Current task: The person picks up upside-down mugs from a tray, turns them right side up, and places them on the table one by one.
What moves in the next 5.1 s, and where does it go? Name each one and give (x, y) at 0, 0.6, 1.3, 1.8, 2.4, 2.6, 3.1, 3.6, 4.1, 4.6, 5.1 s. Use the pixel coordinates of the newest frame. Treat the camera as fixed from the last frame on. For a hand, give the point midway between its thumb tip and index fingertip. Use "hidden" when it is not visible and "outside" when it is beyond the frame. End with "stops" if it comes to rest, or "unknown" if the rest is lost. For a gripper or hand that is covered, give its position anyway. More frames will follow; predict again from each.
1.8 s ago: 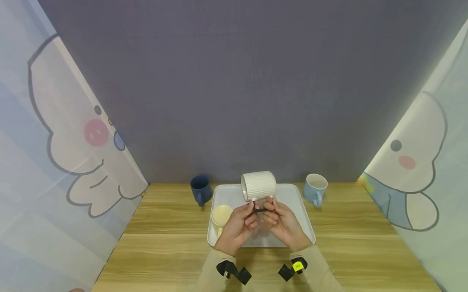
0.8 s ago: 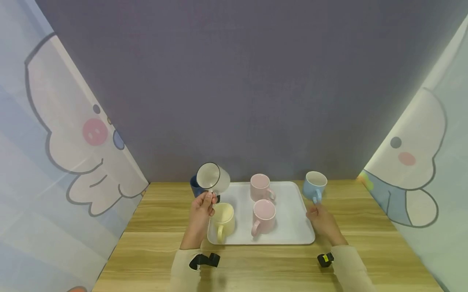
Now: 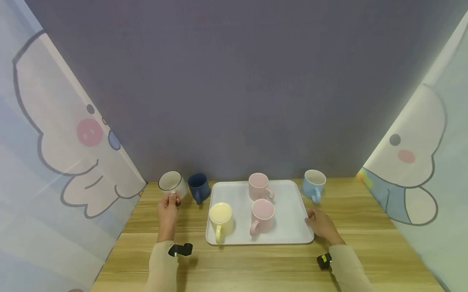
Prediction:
yellow mug: (221, 218) (221, 218) (221, 218) (221, 218) (221, 218) (221, 218) (222, 219) (223, 215) (223, 213) (222, 206) (225, 198)
left hand: (172, 197) (174, 202) (174, 201) (174, 201) (187, 210) (207, 228) (221, 241) (220, 231) (218, 228) (217, 221) (218, 210)

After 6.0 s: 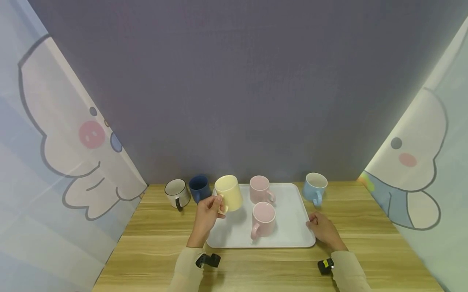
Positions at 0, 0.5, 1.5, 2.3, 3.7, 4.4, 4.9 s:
yellow mug: (229, 194) (231, 192) (233, 190) (237, 188) (254, 187) (288, 189) (319, 199)
left hand: (220, 204) (221, 203) (219, 204) (226, 202) (248, 206) (209, 215) (206, 229)
right hand: (312, 226) (312, 225) (312, 226) (291, 213) (266, 205) (297, 210) (327, 218)

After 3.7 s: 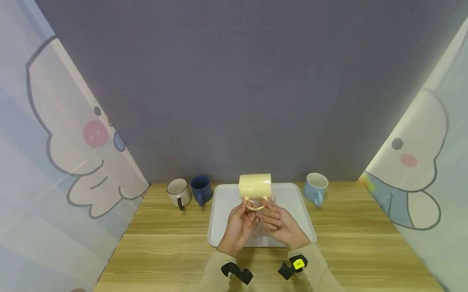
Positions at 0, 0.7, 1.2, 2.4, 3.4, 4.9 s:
yellow mug: (255, 187) (289, 188) (320, 198) (336, 207) stops
left hand: (249, 205) (210, 214) (208, 228) stops
right hand: (267, 204) (298, 210) (328, 218) (341, 222) (342, 217) (273, 198)

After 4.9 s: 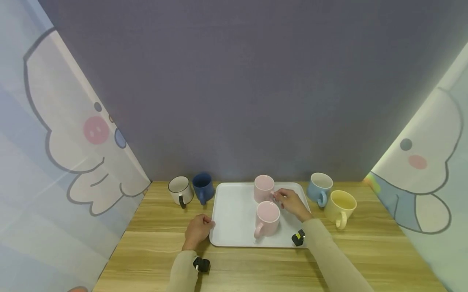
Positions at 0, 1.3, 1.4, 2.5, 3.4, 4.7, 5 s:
pink mug: (264, 189) (266, 189) (267, 188) (266, 180) (264, 181) (269, 173) (268, 175)
right hand: (276, 198) (277, 199) (278, 198) (279, 189) stops

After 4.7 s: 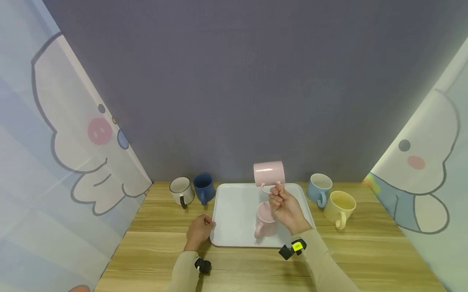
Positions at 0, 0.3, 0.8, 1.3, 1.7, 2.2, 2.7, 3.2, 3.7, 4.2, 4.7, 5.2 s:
pink mug: (269, 174) (268, 175) (261, 176) (255, 179) (251, 180) (243, 183) (214, 189) (179, 197) (164, 202) (170, 209) stops
left hand: (210, 228) (212, 225) (243, 202) (250, 198) (247, 198) (238, 199) (209, 205) (173, 212) (160, 216) (167, 222) (168, 223) (165, 218)
right hand: (282, 188) (280, 189) (273, 192) (267, 196) (263, 195) (269, 204) (313, 215) (317, 226) stops

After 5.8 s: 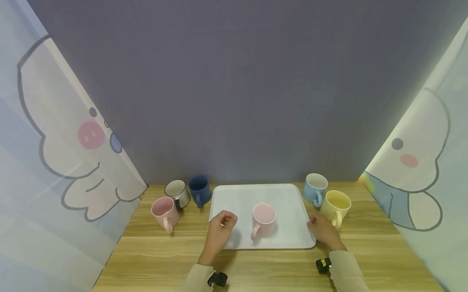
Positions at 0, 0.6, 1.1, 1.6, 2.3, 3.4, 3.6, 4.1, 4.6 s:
pink mug: (264, 220) (264, 220) (264, 220) (264, 220) (263, 220) (261, 214) (259, 210) (256, 201) (256, 199)
left hand: (234, 223) (260, 236) (260, 236) (260, 236) (259, 234) (255, 228) (254, 225) (251, 215) (250, 213)

